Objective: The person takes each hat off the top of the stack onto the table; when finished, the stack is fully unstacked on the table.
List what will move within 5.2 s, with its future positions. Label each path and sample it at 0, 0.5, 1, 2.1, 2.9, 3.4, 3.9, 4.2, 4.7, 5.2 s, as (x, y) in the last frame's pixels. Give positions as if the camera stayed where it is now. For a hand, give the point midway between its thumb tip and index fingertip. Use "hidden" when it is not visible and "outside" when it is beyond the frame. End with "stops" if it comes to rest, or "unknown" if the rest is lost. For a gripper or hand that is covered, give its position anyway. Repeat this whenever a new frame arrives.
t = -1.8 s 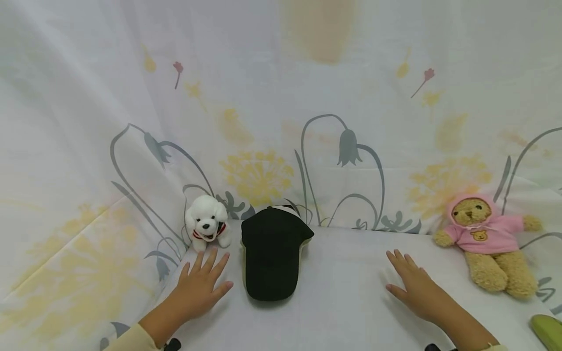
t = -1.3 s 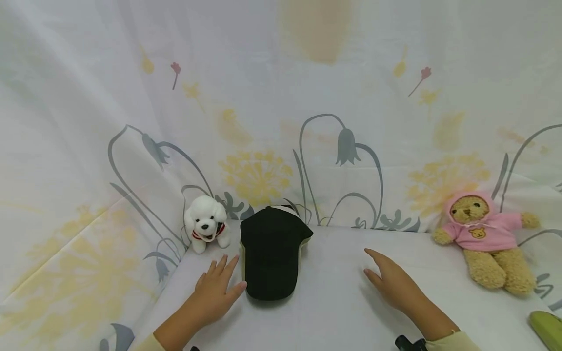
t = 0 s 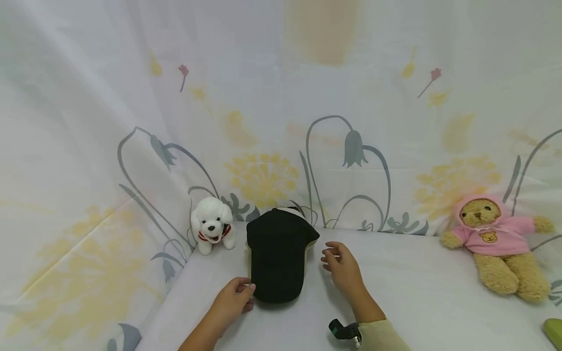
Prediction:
black baseball cap: (279, 253) (279, 253) (278, 253) (283, 259) (299, 269) (318, 277) (334, 276) (344, 273) (348, 268) (351, 262)
left hand: (257, 280) (256, 283) (256, 285) (259, 291) (276, 303) (293, 310) (309, 308) (318, 303) (325, 299) (329, 292)
right hand: (329, 247) (322, 236) (318, 235) (323, 241) (341, 247) (360, 253) (378, 255) (389, 256) (391, 253) (391, 251)

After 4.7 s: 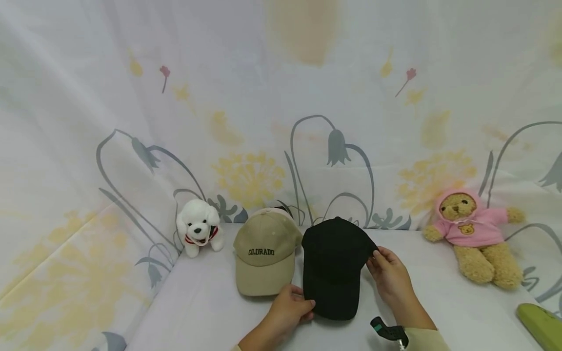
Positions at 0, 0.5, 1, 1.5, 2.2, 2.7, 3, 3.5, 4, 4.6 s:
black baseball cap: (335, 264) (336, 258) (334, 251) stops
left hand: (312, 296) (316, 290) (319, 285) (317, 284) (318, 283) (319, 285) (320, 286) (314, 293) (300, 306) (272, 309)
right hand: (376, 248) (376, 246) (372, 242) (370, 243) (369, 244) (369, 246) (370, 247) (372, 251) (375, 254) (342, 246)

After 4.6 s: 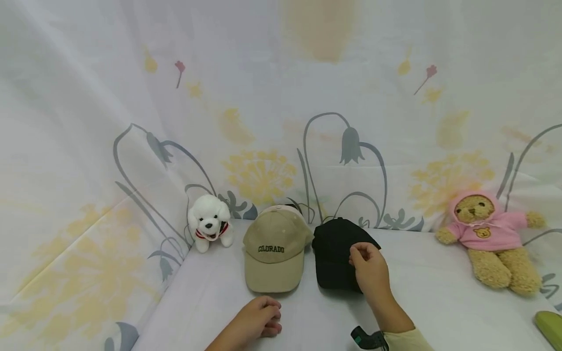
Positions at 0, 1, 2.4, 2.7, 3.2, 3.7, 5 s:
khaki COLORADO baseball cap: (275, 251) (275, 251) (274, 250) (274, 250) (274, 252) (280, 255) (325, 279)
left hand: (282, 307) (241, 283) (251, 281) (253, 282) (253, 283) (258, 287) (299, 311)
right hand: (353, 246) (322, 238) (312, 236) (312, 237) (313, 235) (321, 238) (372, 262)

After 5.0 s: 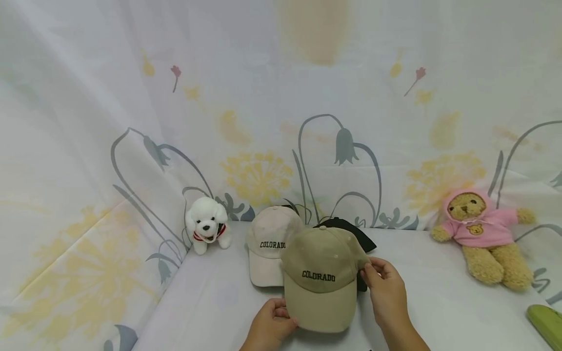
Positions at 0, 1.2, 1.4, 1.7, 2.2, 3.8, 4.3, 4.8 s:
khaki COLORADO baseball cap: (321, 278) (379, 288) (388, 290) (399, 288) (413, 280) (416, 264) (412, 262) (411, 261)
left hand: (296, 310) (348, 317) (357, 316) (366, 313) (380, 307) (395, 297) (390, 291) (387, 290)
right hand: (367, 260) (425, 272) (436, 274) (446, 274) (461, 269) (457, 258) (453, 256) (459, 259)

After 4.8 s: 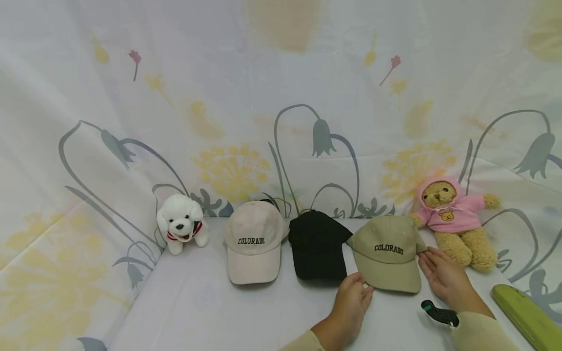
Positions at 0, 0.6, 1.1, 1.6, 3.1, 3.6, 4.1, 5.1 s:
left hand: (365, 280) (365, 282) (357, 300) (328, 302) (236, 281) (226, 273) (226, 273) (232, 277)
right hand: (432, 246) (431, 247) (438, 244) (391, 242) (307, 235) (293, 235) (289, 232) (287, 234)

